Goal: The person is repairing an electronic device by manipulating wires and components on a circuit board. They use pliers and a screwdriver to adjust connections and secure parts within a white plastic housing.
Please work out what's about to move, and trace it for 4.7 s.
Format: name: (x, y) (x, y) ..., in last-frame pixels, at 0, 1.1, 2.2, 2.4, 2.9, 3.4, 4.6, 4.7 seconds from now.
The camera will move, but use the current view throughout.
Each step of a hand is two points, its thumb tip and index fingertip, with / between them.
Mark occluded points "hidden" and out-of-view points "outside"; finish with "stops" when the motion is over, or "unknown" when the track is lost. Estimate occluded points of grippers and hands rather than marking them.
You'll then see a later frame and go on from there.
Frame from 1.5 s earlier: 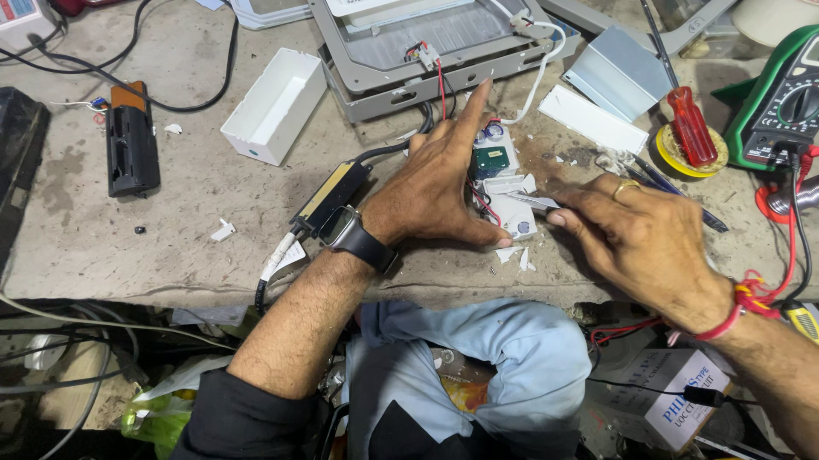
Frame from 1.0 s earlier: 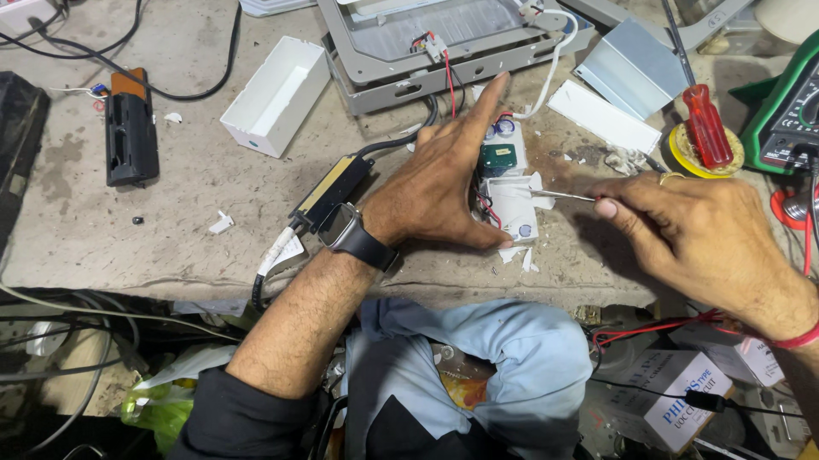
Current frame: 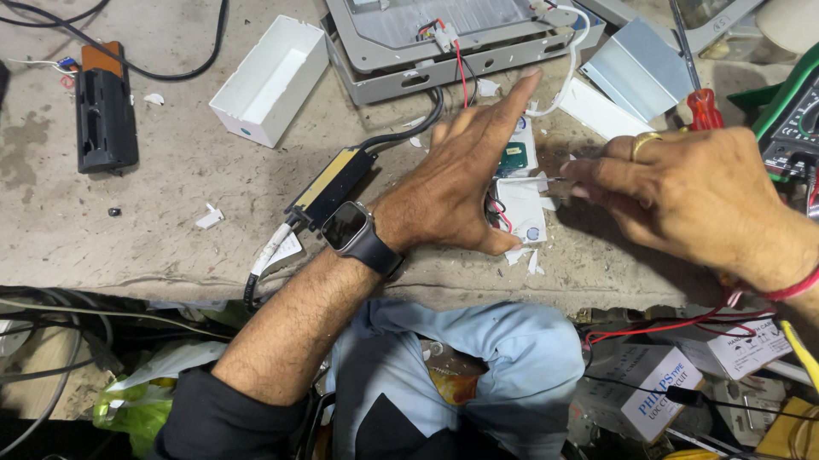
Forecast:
thin metal blade tool: (550, 179) (549, 197) (604, 190) (590, 198) (575, 185) (573, 194) (618, 201) (586, 207)
white potted circuit board module: (518, 183) (526, 192) (530, 195) (527, 192) (522, 186) (521, 179) (520, 187) (517, 189)
left hand: (507, 254)/(524, 75) (532, 248)/(541, 136) (508, 183)/(511, 174) (535, 204)/(515, 176) (515, 252)/(512, 175) (519, 248)/(514, 173) (503, 247)/(507, 184) (497, 244)/(508, 186)
right hand: (600, 197)/(580, 168) (575, 192)/(562, 207) (635, 208)/(629, 192) (617, 219)/(619, 195) (603, 198)/(609, 177) (611, 214)/(601, 197) (637, 204)/(636, 196) (621, 217)/(618, 205)

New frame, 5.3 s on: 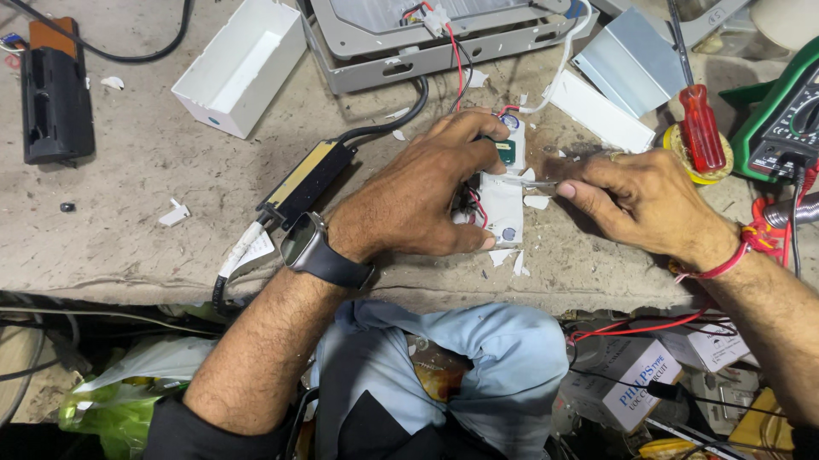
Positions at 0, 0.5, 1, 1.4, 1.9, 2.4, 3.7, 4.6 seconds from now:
thin metal blade tool: (540, 184) (541, 182) (550, 178) (542, 185) (534, 191) (530, 188) (542, 189) (558, 213)
left hand: (479, 239)/(493, 175) (481, 242)/(496, 174) (480, 243)/(499, 172) (479, 240)/(498, 173) (481, 250)/(499, 172) (480, 246)/(497, 178) (492, 257)/(501, 175) (496, 257)/(510, 181)
right hand: (566, 195)/(584, 195) (564, 190)/(582, 188) (578, 178)/(587, 175) (568, 189)/(583, 186) (558, 201)/(561, 193) (550, 194)/(577, 186) (600, 229)/(564, 185) (607, 255)/(580, 221)

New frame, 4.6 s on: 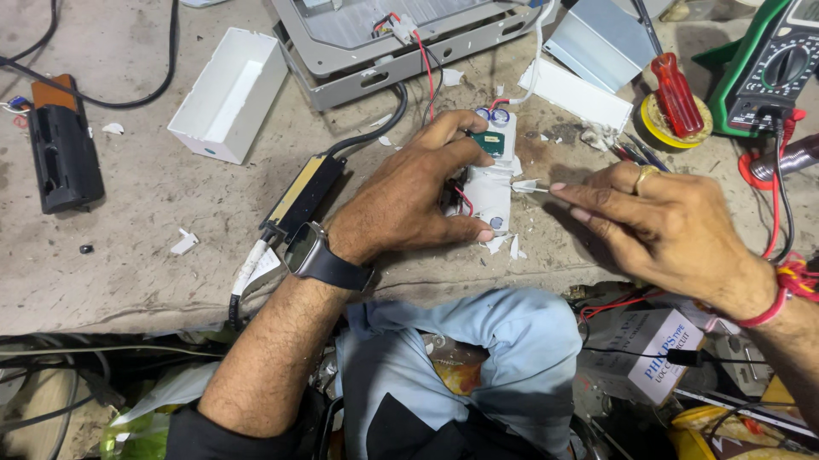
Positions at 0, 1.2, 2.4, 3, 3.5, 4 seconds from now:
thin metal blade tool: (540, 189) (549, 151) (513, 181) (507, 186) (499, 187) (528, 172)
left hand: (485, 240)/(488, 164) (482, 242)/(478, 166) (481, 240)/(482, 154) (482, 236)/(479, 158) (480, 239)/(474, 160) (482, 239)/(473, 153)
right hand: (592, 222)/(561, 193) (604, 212)/(575, 168) (570, 236)/(520, 186) (535, 226)/(512, 188) (547, 226)/(512, 190) (580, 194)/(559, 165)

